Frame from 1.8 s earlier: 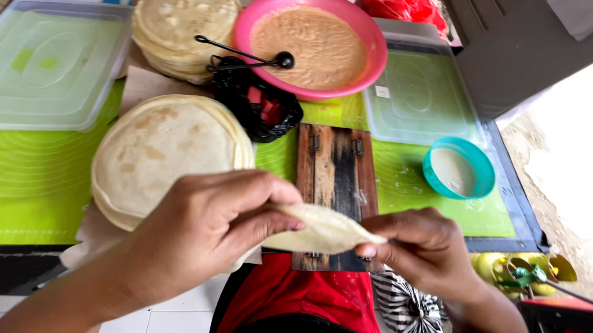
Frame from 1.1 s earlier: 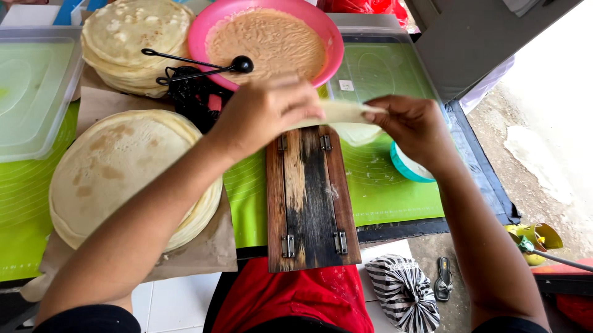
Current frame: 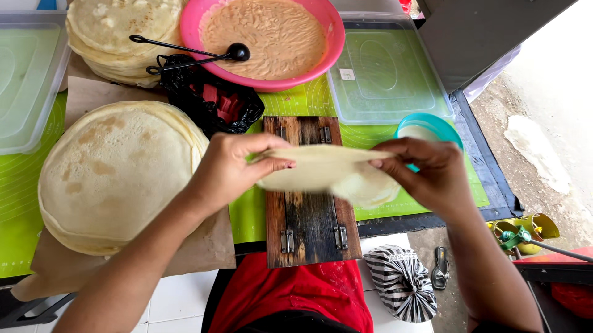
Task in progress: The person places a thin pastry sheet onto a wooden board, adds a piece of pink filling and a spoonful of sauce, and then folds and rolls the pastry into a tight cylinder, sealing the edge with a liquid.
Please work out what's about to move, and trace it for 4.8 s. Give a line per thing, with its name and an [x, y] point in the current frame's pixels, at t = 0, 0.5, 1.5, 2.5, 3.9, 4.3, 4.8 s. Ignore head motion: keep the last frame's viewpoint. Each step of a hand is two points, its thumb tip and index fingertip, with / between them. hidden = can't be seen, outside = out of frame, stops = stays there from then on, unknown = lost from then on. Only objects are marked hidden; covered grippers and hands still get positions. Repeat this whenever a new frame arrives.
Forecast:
thin round pastry sheet: [329, 172] [344, 110] [305, 176] [299, 177] stops
pink rectangular filling slice: hidden hidden hidden hidden [307, 169] [307, 186] [305, 187]
left hand: [287, 163]/[291, 153] [301, 115]/[302, 109] [270, 220]/[281, 218] [213, 99]/[212, 99] [296, 175]/[297, 168] [298, 192]/[294, 185] [298, 204]/[296, 194]
right hand: [376, 162]/[367, 152] [383, 113]/[382, 107] [347, 219]/[330, 219] [393, 196]/[390, 190] stops

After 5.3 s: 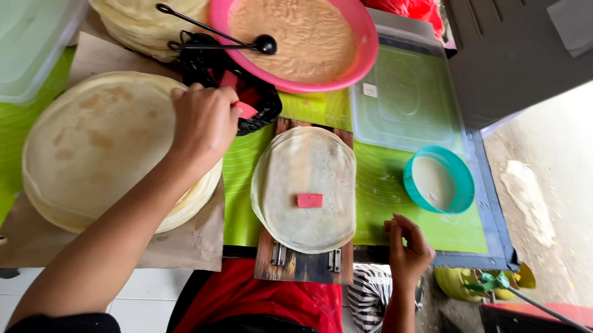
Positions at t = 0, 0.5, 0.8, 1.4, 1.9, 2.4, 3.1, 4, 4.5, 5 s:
black long-handled spoon: [224, 46] [224, 46] [224, 46] [224, 46] [224, 46] [224, 46] [248, 41] outside outside [392, 29]
left hand: [233, 108]/[228, 108] [295, 191]/[296, 179] [305, 209]/[312, 197] [306, 222]/[311, 198] [253, 264]/[230, 277] [269, 263]/[244, 271] [237, 257]/[224, 260] unknown
right hand: [396, 222]/[393, 217] [393, 221]/[392, 214] [393, 220]/[392, 214] [387, 235]/[385, 230] [328, 273]/[339, 251] [347, 267]/[352, 248] [191, 71]/[178, 19] outside outside [388, 17]/[373, 28]

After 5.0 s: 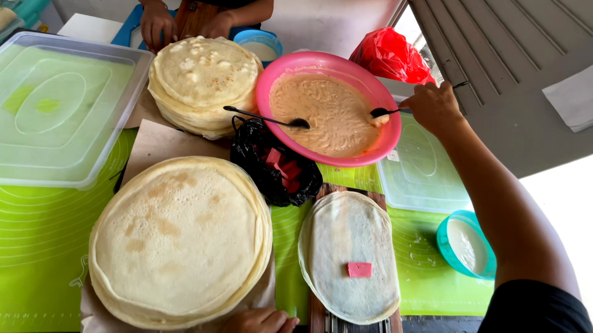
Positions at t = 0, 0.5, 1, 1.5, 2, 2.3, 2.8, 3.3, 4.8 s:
black long-handled spoon: [413, 105] [405, 139] [373, 143] [366, 145] [375, 131] [362, 144] [361, 135] [415, 234] [419, 283]
left hand: [295, 316]/[274, 328] [299, 317]/[281, 331] [300, 319]/[284, 331] [300, 317]/[283, 330] [297, 316]/[279, 330] [299, 318]/[282, 331] [301, 321]/[283, 332] [315, 302]/[305, 308] [318, 272]/[317, 267]
right hand: [416, 101]/[401, 108] [404, 138]/[386, 139] [380, 151]/[366, 142] [365, 146]/[351, 143] [376, 136]/[358, 132] [362, 147]/[346, 144] [367, 142]/[355, 135] [420, 245]/[410, 232] [427, 285]/[410, 285]

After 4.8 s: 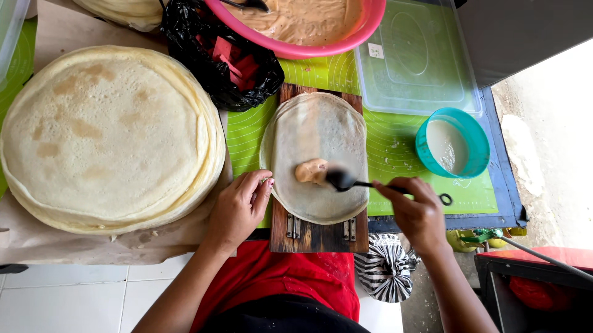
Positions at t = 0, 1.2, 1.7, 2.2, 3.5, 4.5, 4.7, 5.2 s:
thin round pastry sheet: [315, 157] [315, 157] [315, 157] [315, 157] [315, 157] [348, 174] [333, 177] [333, 177]
black long-handled spoon: [386, 188] [376, 182] [382, 195] [380, 198] [349, 50] stops
hinged wooden folding board: [320, 168] [320, 168] [320, 168] [320, 168] [320, 168] [329, 179] [319, 179] [315, 186]
left hand: [273, 179]/[272, 175] [271, 182]/[273, 176] [268, 180]/[270, 174] [265, 186]/[267, 178] [269, 235]/[270, 237] [308, 258]/[313, 233] [287, 258]/[274, 228] [298, 253]/[294, 229]
right hand: [392, 188]/[374, 188] [384, 183]/[368, 180] [399, 203]/[378, 195] [392, 210]/[373, 197] [362, 70]/[345, 32] [357, 257]/[361, 239] [357, 258]/[357, 248] [363, 263]/[370, 251]

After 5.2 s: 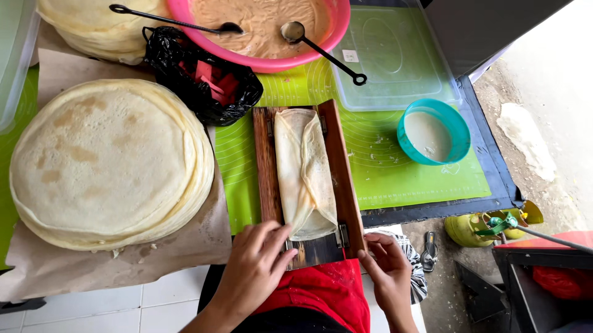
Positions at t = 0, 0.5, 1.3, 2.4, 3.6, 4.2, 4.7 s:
thin round pastry sheet: [306, 174] [310, 171] [310, 169] [295, 172] [303, 157] [302, 148] [301, 150]
left hand: [292, 249]/[286, 226] [310, 194]/[305, 187] [304, 150]/[302, 155] [298, 233]/[292, 208] [300, 194]/[299, 191] [296, 157]/[294, 153] [306, 194]/[303, 158]
right hand: [359, 254]/[365, 241] [329, 226]/[331, 205] [330, 209]/[330, 208] [326, 235]/[324, 209] [332, 198]/[329, 193] [324, 156]/[327, 150] [316, 186]/[313, 157]

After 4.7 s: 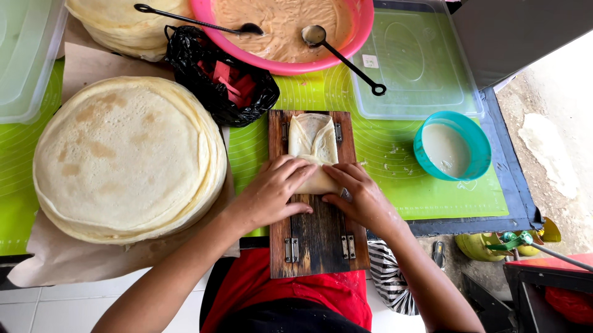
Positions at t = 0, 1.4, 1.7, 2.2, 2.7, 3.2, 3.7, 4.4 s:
thin round pastry sheet: [313, 161] [313, 163] [311, 162] [308, 161] [308, 158] [310, 154] [311, 153] [306, 145]
left hand: [315, 204]/[314, 167] [311, 181]/[302, 170] [311, 175]/[301, 170] [300, 185]/[292, 157] [296, 188]/[298, 167] [303, 184]/[306, 156] [304, 171]/[309, 152] [303, 156]/[299, 145]
right hand: [326, 196]/[324, 167] [327, 180]/[322, 167] [322, 183]/[314, 164] [304, 193]/[300, 163] [305, 192]/[297, 162] [317, 177]/[309, 158] [317, 177]/[315, 150] [311, 169]/[307, 142]

